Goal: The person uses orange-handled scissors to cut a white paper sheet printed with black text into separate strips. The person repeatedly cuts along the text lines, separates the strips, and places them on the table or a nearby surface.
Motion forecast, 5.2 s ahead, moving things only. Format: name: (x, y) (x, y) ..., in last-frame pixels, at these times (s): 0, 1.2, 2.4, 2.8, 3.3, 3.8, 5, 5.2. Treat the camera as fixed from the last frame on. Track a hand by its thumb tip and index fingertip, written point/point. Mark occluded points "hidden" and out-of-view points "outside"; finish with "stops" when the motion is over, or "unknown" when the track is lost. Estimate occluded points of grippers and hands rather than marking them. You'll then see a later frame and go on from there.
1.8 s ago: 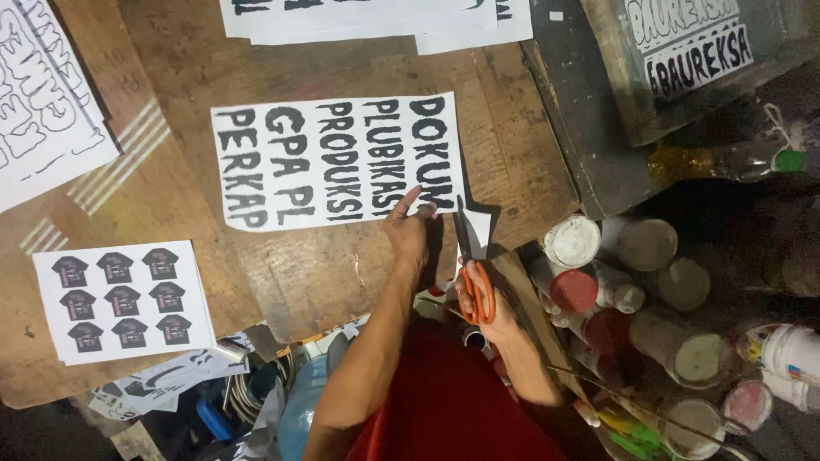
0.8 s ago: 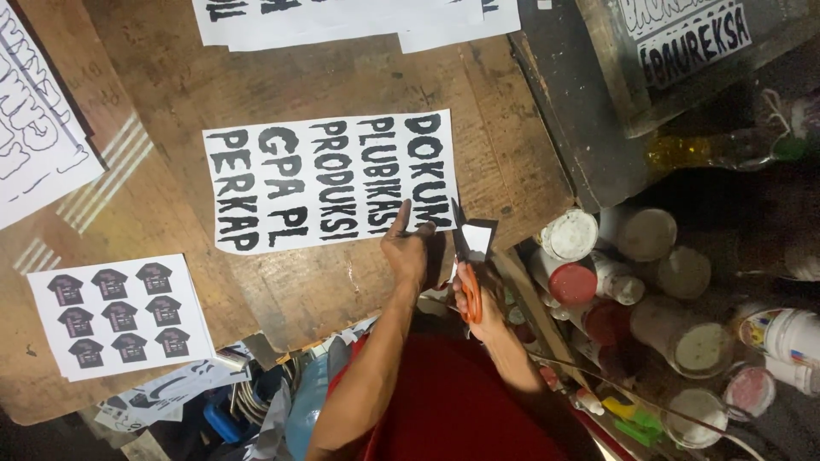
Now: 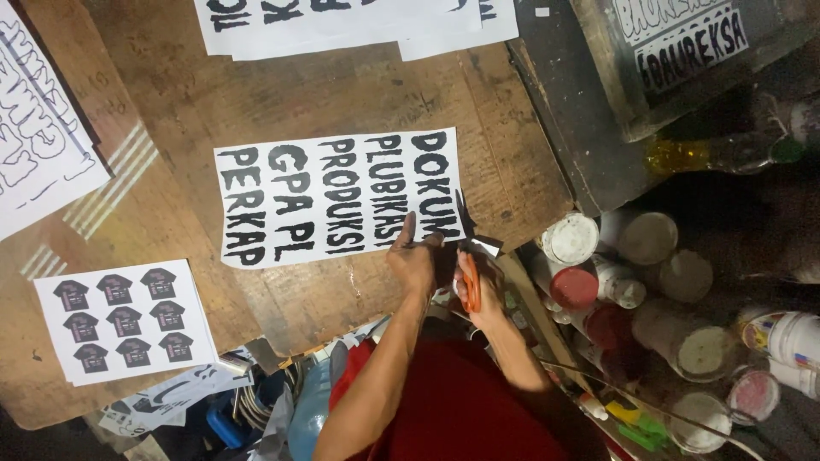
orange-handled scissors: (466, 256) (476, 239) (481, 210) (479, 209) (479, 208) (478, 209) (495, 142) (490, 141)
blank white paper scrap: (486, 247) (486, 247) (486, 247) (486, 247) (486, 247) (486, 247) (473, 356) (438, 438)
left hand: (439, 239)/(410, 214) (447, 248)/(418, 219) (450, 251)/(421, 224) (446, 253)/(419, 226) (443, 254)/(415, 230) (436, 260)/(410, 236) (464, 335)/(466, 327) (432, 358)/(450, 356)
right hand: (460, 254)/(458, 257) (474, 246)/(478, 236) (478, 204)/(481, 193) (473, 211)/(474, 206) (474, 204)/(473, 225) (477, 206)/(471, 220) (488, 150)/(504, 161) (467, 197)/(486, 205)

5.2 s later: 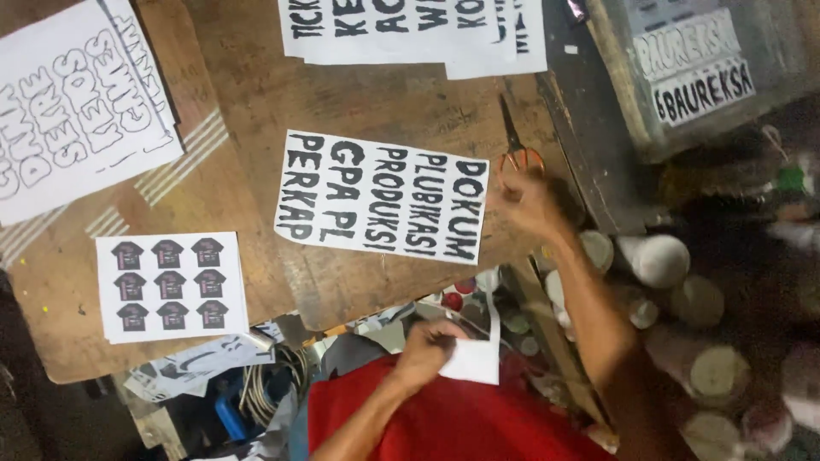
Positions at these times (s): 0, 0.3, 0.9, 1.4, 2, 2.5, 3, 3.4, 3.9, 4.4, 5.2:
blank white paper scrap: (473, 360) (374, 324) (452, 373) outside outside outside outside outside hidden hidden hidden
left hand: (451, 345)/(469, 342) (376, 298)/(355, 299) (463, 373)/(477, 365) outside (594, 454)/(586, 449) outside outside outside outside outside (508, 451)/(505, 440)
right hand: (495, 196)/(512, 203) (406, 389)/(395, 360) (455, 394)/(463, 392) outside outside outside outside outside outside outside outside

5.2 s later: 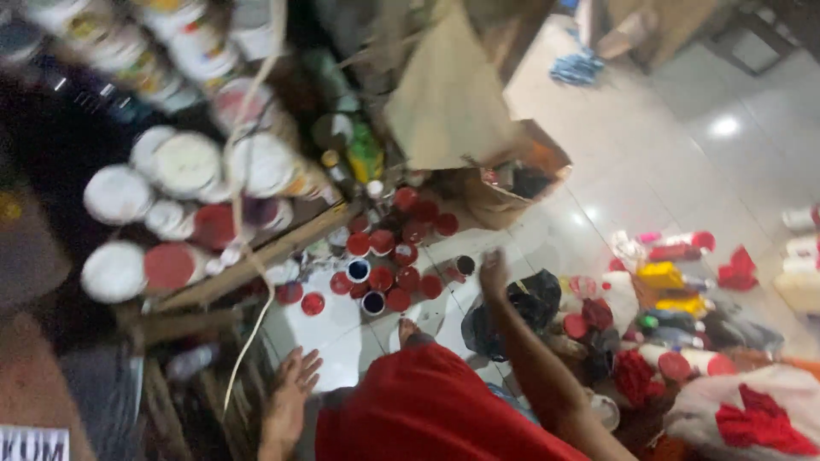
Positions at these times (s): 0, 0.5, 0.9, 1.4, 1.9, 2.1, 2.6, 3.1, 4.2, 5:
orange-handled scissors: outside outside outside outside (63, 430) (142, 407) outside outside outside outside
white sheet printed PLUBIKASI PRODUKSI GPA PL PERKAP: (32, 446) (32, 446) (32, 446) outside outside outside outside outside (46, 432) (47, 430)
left hand: (295, 359)/(303, 348) outside outside outside outside outside outside outside outside outside
right hand: (486, 253)/(491, 251) (228, 377)/(227, 359) (56, 405)/(49, 396) (6, 384)/outside (128, 421)/(112, 399) (195, 402)/(173, 373) outside/(156, 448) (102, 460)/(120, 421) outside outside

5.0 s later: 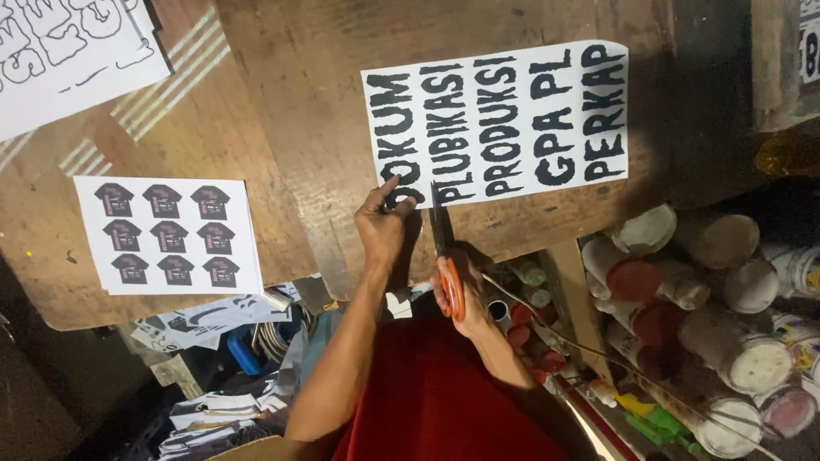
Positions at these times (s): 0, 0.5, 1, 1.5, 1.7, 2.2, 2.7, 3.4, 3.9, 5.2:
orange-handled scissors: (446, 260) (445, 259) (446, 260) (447, 253) (448, 252) (451, 244) (450, 236) (453, 220) (460, 224) (457, 198)
white sheet printed PLUBIKASI PRODUKSI GPA PL PERKAP: (497, 124) (497, 124) (497, 125) (501, 129) (500, 130) (502, 135) (502, 138) (507, 140) stops
left hand: (417, 202)/(400, 177) (418, 204)/(399, 177) (418, 203)/(400, 178) (421, 205)/(403, 179) (421, 205)/(403, 181) (414, 194)/(395, 172) (412, 196)/(393, 168) (423, 198)/(402, 171) (416, 198)/(396, 165) (422, 193)/(398, 158)
right hand: (442, 258)/(437, 259) (439, 259)/(436, 256) (439, 261)/(437, 256) (441, 253)/(440, 253) (440, 254)/(441, 251) (441, 243)/(442, 243) (442, 239)/(446, 243) (444, 218)/(448, 223) (462, 218)/(455, 234) (457, 197)/(453, 200)

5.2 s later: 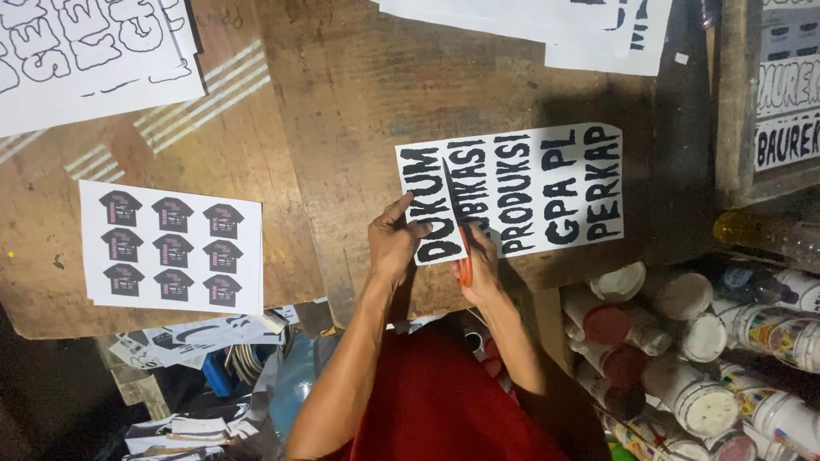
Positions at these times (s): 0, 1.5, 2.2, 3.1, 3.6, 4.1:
orange-handled scissors: (461, 237) (570, 251) outside (641, 234) (616, 216) (787, 99)
white sheet printed PLUBIKASI PRODUKSI GPA PL PERKAP: (515, 193) (553, 194) (549, 202) (532, 196) (522, 188) (533, 194)
paper strip printed DOKUM: (429, 205) (504, 261) (811, 142) (805, 141) (805, 141) (772, 144)
left hand: (437, 232)/(415, 197) (442, 272)/(441, 228) (449, 172)/(440, 138) (462, 232)/(444, 204) (474, 243)/(458, 214) (546, 202)/(517, 167)
right hand: (461, 236)/(457, 238) (529, 256)/(569, 241) outside (647, 232)/(656, 233) (632, 221)/(627, 231) (764, 115)/(797, 107)

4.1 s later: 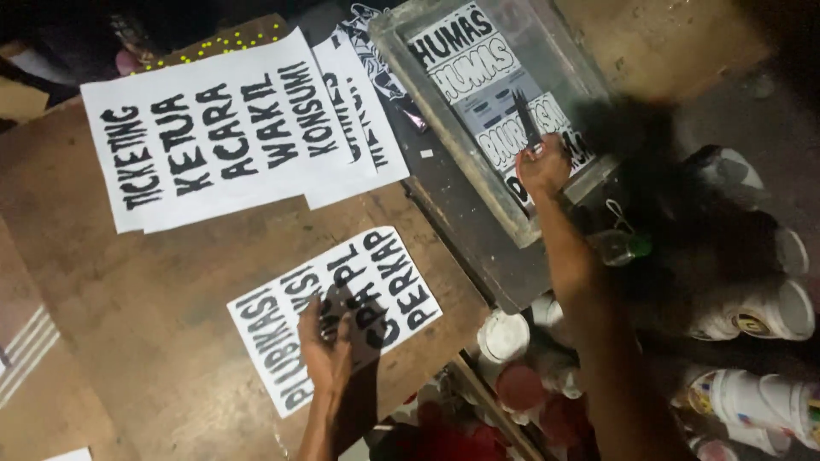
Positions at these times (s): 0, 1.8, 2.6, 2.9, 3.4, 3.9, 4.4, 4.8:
orange-handled scissors: (532, 138) (551, 143) (453, 291) (462, 292) (463, 283) (373, 252) (295, 222) (422, 421)
white sheet printed PLUBIKASI PRODUKSI GPA PL PERKAP: (336, 318) (336, 318) (324, 319) (318, 342) (343, 334) (332, 325) (261, 319) (339, 355)
left hand: (344, 319)/(317, 295) (263, 359)/(227, 348) (313, 440)/(310, 425) (301, 417)/(299, 394) (291, 364)/(269, 345) (290, 326)/(239, 291) (257, 366)/(192, 353) (328, 392)/(267, 363)
right hand: (526, 154)/(541, 141) (540, 159)/(551, 163) (441, 307)/(460, 285) (446, 317)/(460, 287) (460, 305)/(460, 273) (399, 263)/(368, 241) (297, 250)/(289, 217) (414, 428)/(422, 404)

